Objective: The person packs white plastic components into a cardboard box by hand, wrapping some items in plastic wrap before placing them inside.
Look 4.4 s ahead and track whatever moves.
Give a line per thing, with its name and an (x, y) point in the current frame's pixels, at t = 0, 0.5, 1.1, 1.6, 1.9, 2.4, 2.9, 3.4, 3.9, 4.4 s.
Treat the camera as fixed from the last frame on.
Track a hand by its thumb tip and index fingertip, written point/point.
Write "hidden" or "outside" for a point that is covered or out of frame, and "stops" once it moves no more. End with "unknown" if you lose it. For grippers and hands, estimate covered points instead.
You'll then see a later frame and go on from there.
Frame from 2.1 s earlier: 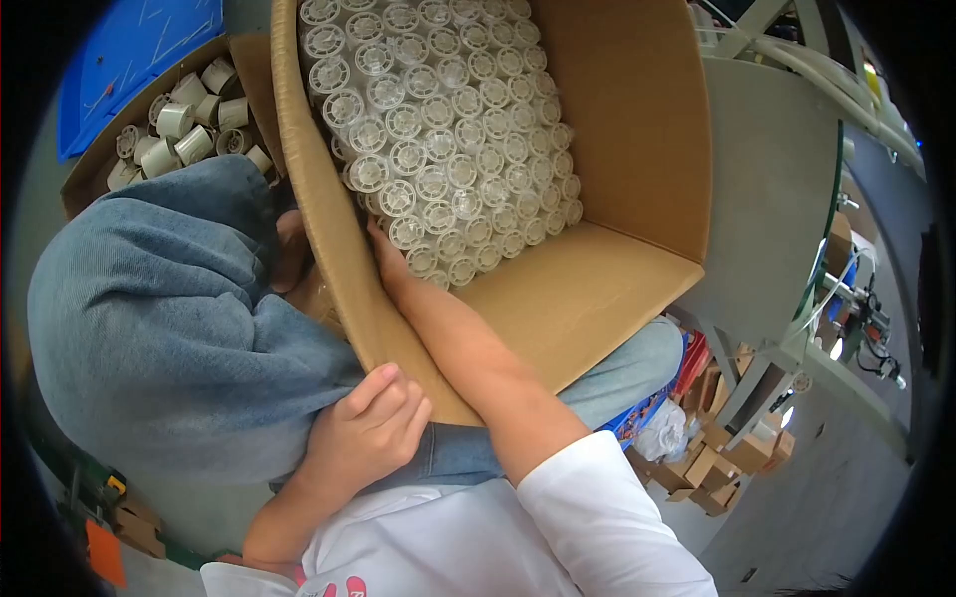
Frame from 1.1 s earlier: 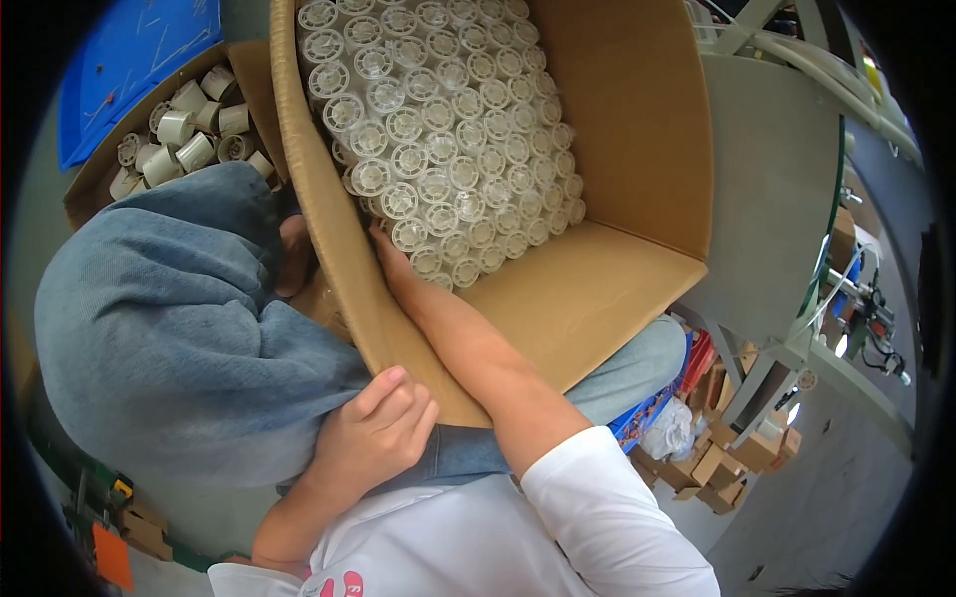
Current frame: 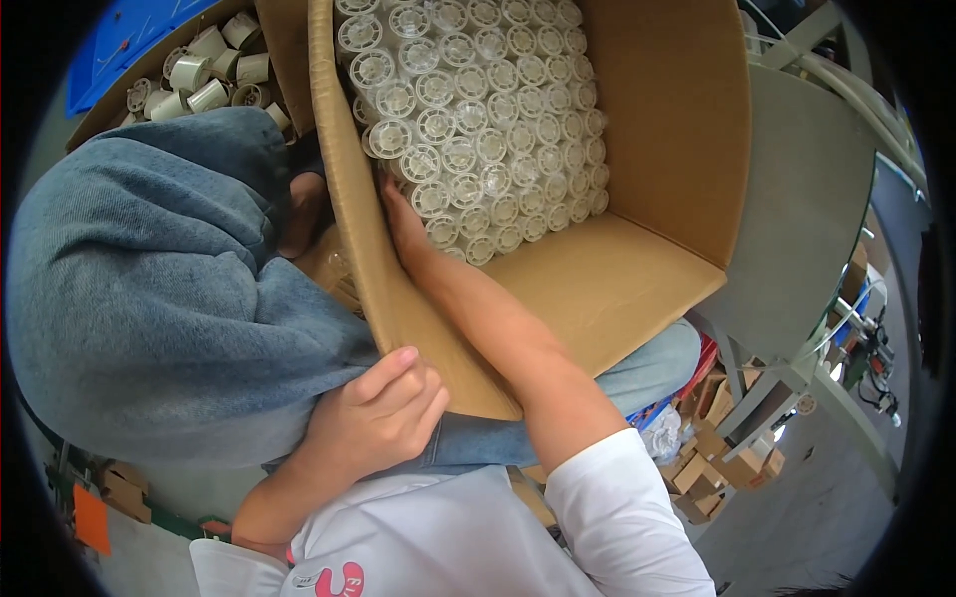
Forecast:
bunch of clear plastic wrap: hidden hidden hidden hidden (535, 186) (583, 199) (577, 202) (571, 204) (565, 207) (584, 187)
left hand: (415, 386)/(415, 388) (415, 386)/(416, 387) (447, 385)/(442, 376) (610, 116)/(615, 97) (565, 137)/(573, 130) (565, 159)/(570, 155) (565, 152)/(578, 154) (578, 160)/(577, 154) (547, 173)/(557, 164) (552, 167)/(556, 166)
right hand: (390, 190)/(376, 167) (398, 210)/(378, 181) (441, 278)/(424, 244) (603, 180)/(600, 182) (555, 188)/(551, 193) (596, 207)/(594, 208) (544, 208)/(552, 223) (544, 211)/(547, 219) (573, 208)/(572, 212) (601, 197)/(596, 204)

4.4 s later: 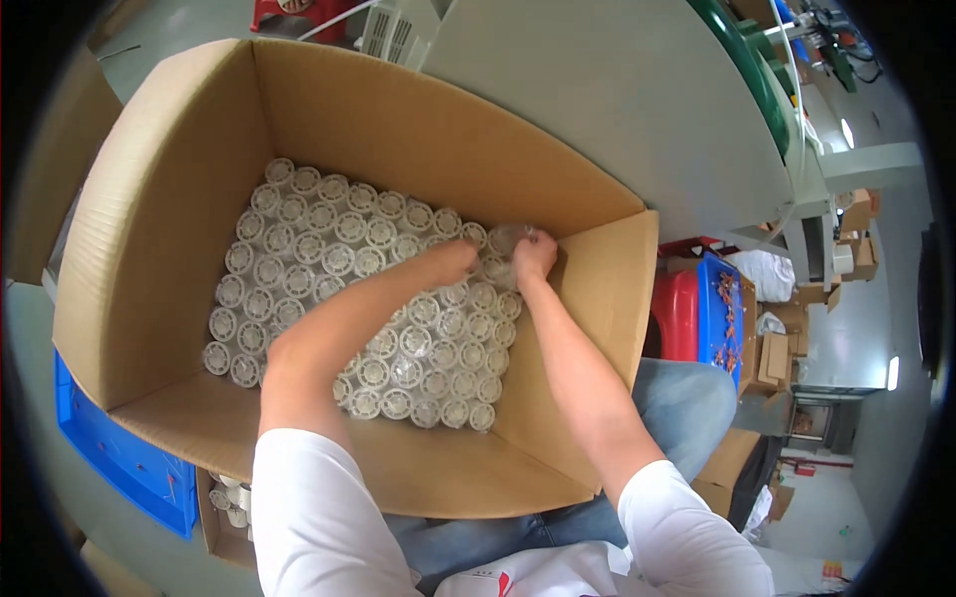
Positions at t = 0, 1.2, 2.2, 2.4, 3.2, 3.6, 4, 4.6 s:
bunch of clear plastic wrap: (508, 242) (490, 329) (473, 315) (485, 332) (507, 354) (504, 352) (488, 366) (511, 381)
bunch of clear plastic wrap: hidden (471, 282) (444, 301) (444, 306) (445, 338) (424, 351) (436, 366) (420, 369)
left hand: (470, 267)/(472, 260) (485, 256)/(483, 251) (474, 277)/(471, 271) (469, 285)/(464, 282) (466, 323)/(468, 315) (445, 356)/(447, 344) (442, 364)/(443, 354) (444, 367)/(446, 353)
right hand: (526, 234)/(531, 239) (501, 287)/(510, 282) (482, 290)/(483, 283) (485, 300)/(493, 291) (501, 321)/(513, 317) (508, 329)/(512, 326) (476, 336)/(483, 326) (501, 357)/(506, 349)

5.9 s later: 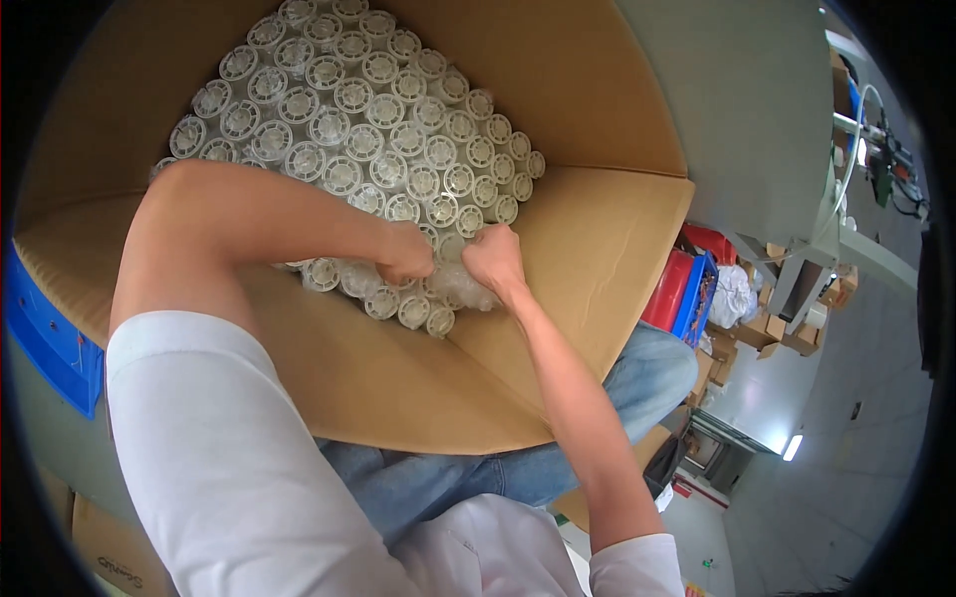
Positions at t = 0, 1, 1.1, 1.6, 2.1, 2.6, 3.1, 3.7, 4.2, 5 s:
bunch of clear plastic wrap: (465, 284) (456, 327) (457, 326) (451, 325) (453, 312) (439, 346) (452, 350) (480, 168) (482, 140) (495, 171)
bunch of clear plastic wrap: (363, 278) (384, 295) (386, 294) (391, 297) (348, 302) (351, 302) (366, 308) (399, 334) (420, 115) (402, 124)
left hand: (392, 278)/(399, 270) (423, 288)/(422, 284) (426, 289)/(425, 284) (418, 294)/(419, 284) (368, 317)/(383, 309) (370, 309)/(384, 304) (392, 311)/(398, 303) (433, 345)/(437, 337) (444, 97)/(453, 87) (443, 113)/(444, 102)
right hand: (471, 254)/(472, 252) (455, 294)/(472, 288) (458, 296)/(475, 290) (454, 298)/(465, 292) (472, 287)/(470, 290) (430, 331)/(449, 320) (441, 314)/(449, 309) (489, 124)/(488, 117) (485, 113)/(491, 113) (498, 136)/(503, 125)

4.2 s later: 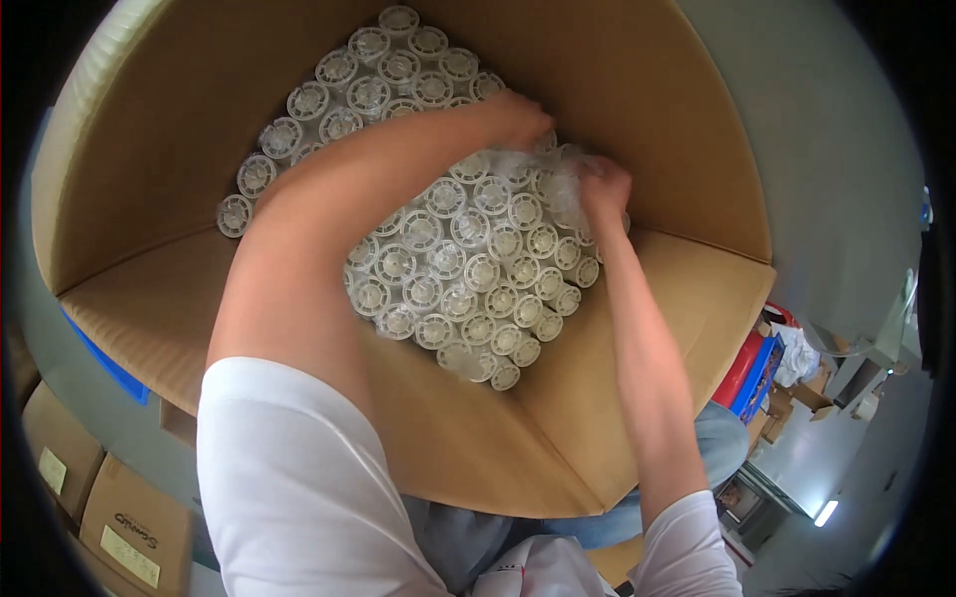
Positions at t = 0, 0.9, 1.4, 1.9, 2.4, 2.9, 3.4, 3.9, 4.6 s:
bunch of clear plastic wrap: (568, 194) (579, 232) (553, 219) (503, 287) (528, 291) (521, 213) (534, 210) (536, 173) (553, 155)
bunch of clear plastic wrap: (505, 161) (485, 174) (479, 172) (435, 196) (463, 187) (461, 136) (438, 178) (451, 176) (458, 155)
left hand: (530, 145)/(539, 132) (528, 166)/(530, 152) (524, 167)/(526, 160) (477, 204)/(496, 187) (499, 198)/(507, 184) (502, 126)/(504, 117) (461, 173)/(478, 158) (482, 171)/(493, 160) (492, 151)/(515, 130)
right hand: (573, 165)/(579, 164) (585, 196)/(591, 182) (561, 188)/(558, 182) (493, 258)/(509, 246) (529, 250)/(527, 221) (532, 172)/(535, 150) (540, 165)/(550, 148) (530, 120)/(531, 107) (582, 109)/(585, 98)

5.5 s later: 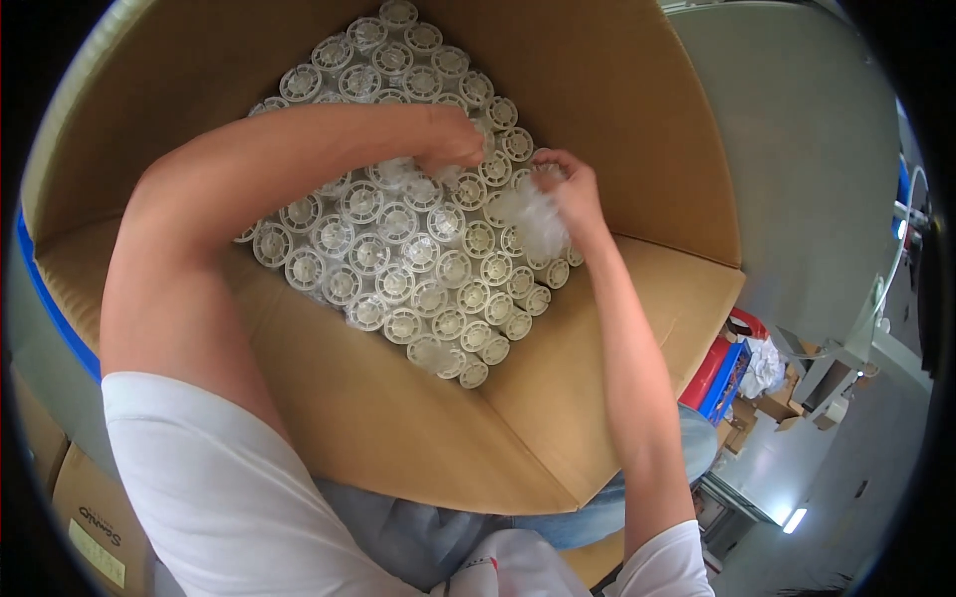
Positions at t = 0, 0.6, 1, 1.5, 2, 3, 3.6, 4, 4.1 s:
bunch of clear plastic wrap: (535, 216) (495, 189) (494, 217) (425, 241) (441, 281) (425, 293) (420, 279) (450, 284) (435, 277)
bunch of clear plastic wrap: (414, 178) (400, 197) (418, 188) (394, 203) (405, 194) (374, 212) (345, 226) (366, 223) (378, 215)
left hand: (432, 160)/(445, 154) (427, 178)/(437, 166) (438, 150)/(444, 136) (422, 176)/(420, 143) (428, 159)/(420, 141) (397, 189)/(399, 155) (369, 211)/(368, 179) (391, 178)/(388, 152) (402, 168)/(394, 146)
right hand: (539, 175)/(534, 161) (480, 149)/(489, 138) (508, 177)/(503, 150) (436, 225)/(442, 212) (442, 246)/(437, 225) (433, 259)/(426, 242) (427, 241)/(423, 225) (410, 293)/(402, 282) (389, 282)/(384, 274)

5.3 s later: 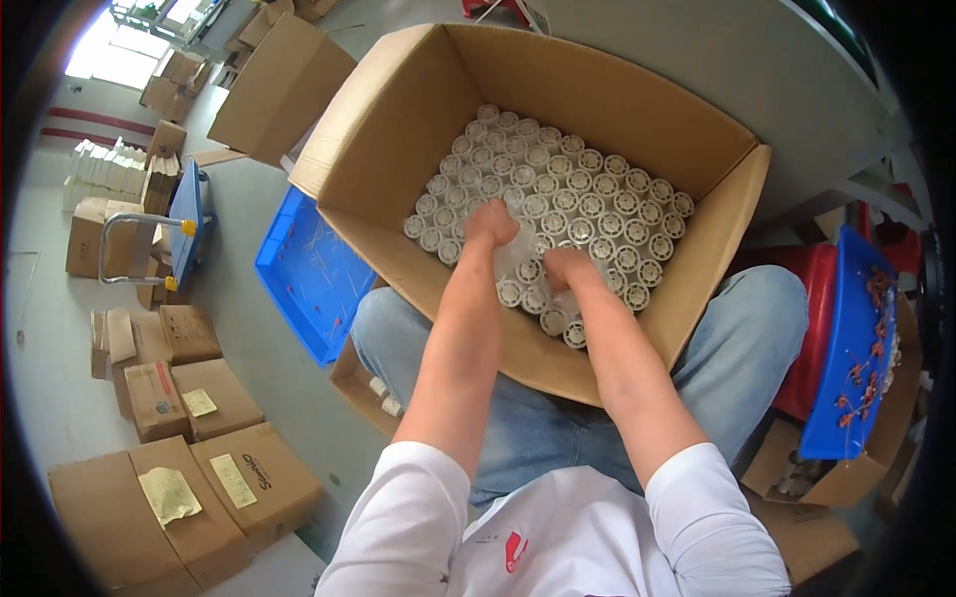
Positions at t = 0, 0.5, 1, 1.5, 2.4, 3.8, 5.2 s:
bunch of clear plastic wrap: (571, 296) (590, 280) (564, 302) (578, 287) (531, 271) (526, 268) (538, 233)
bunch of clear plastic wrap: (514, 249) (523, 297) (535, 298) (518, 271) (489, 277) (509, 286) (523, 286)
left hand: (507, 222)/(502, 213) (515, 294)/(503, 281) (525, 290)/(518, 278) (507, 246)/(498, 236) (473, 261)/(469, 250) (491, 254)/(467, 255) (481, 270)/(473, 270)
right hand: (559, 283)/(557, 273) (546, 315)/(553, 296) (539, 294)/(545, 287) (539, 306)/(541, 303) (512, 244)/(501, 231) (494, 230)/(494, 221) (514, 208)/(519, 196)

